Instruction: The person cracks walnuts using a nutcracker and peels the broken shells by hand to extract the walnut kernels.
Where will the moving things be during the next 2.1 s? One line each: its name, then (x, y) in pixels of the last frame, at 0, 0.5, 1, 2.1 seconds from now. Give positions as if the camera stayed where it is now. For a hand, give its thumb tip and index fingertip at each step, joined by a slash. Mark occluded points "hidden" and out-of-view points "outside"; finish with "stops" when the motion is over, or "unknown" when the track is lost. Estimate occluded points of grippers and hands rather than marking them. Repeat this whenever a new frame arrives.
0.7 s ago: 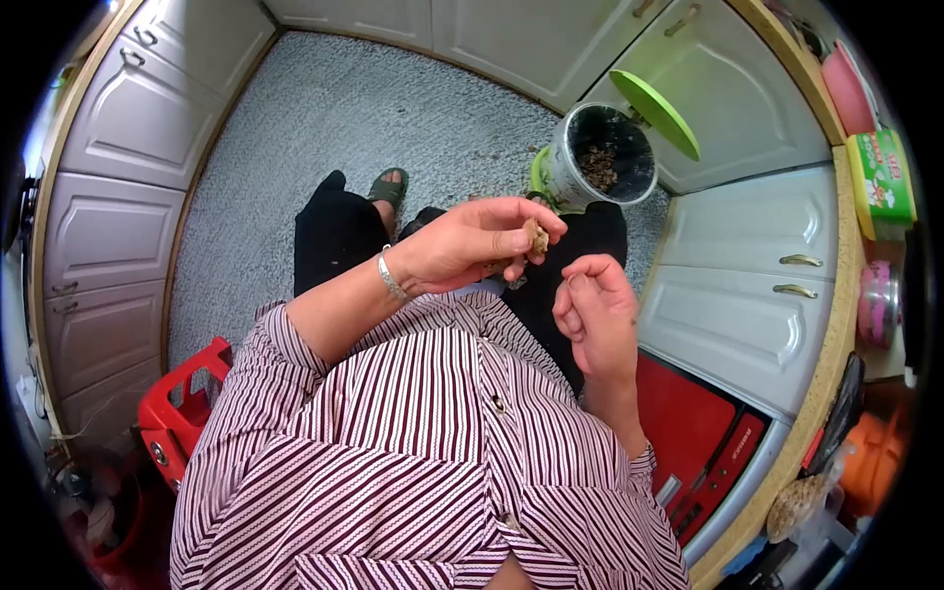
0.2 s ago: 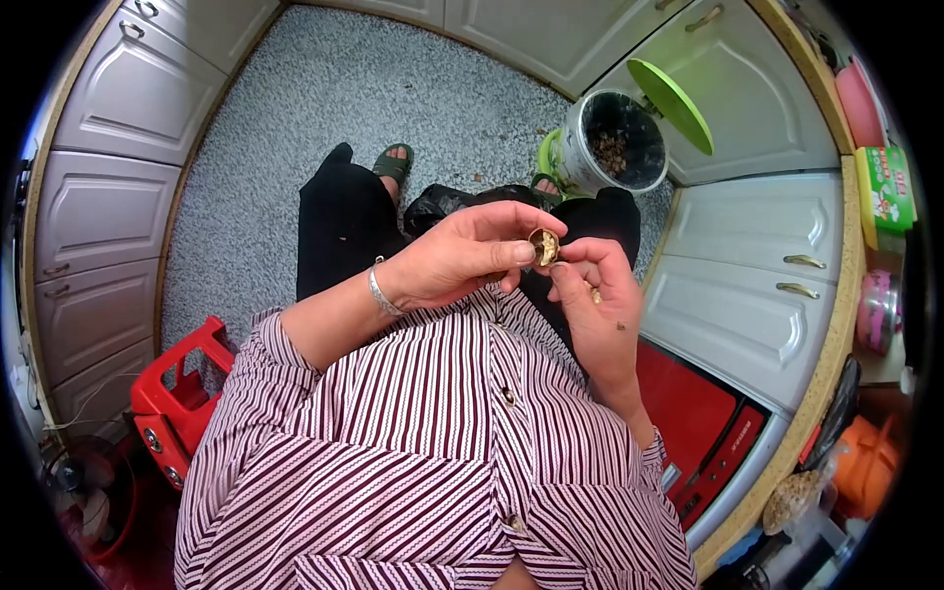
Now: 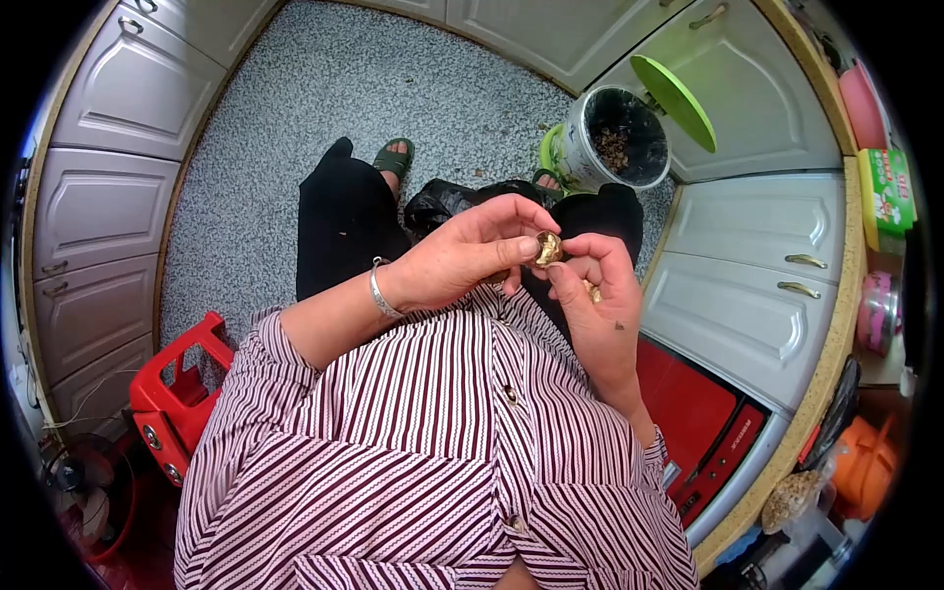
cracked walnut: (549, 248) (545, 251) (541, 247) (525, 259)
pale walnut kernel pieces: (593, 292) (578, 295) (586, 296) (564, 297)
left hand: (537, 245)/(557, 226) (536, 249)/(548, 235) (535, 253)/(553, 230) (526, 268)/(541, 252)
right hand: (558, 264)/(566, 248) (544, 272)/(561, 251) (549, 274)/(558, 253) (534, 279)/(541, 269)

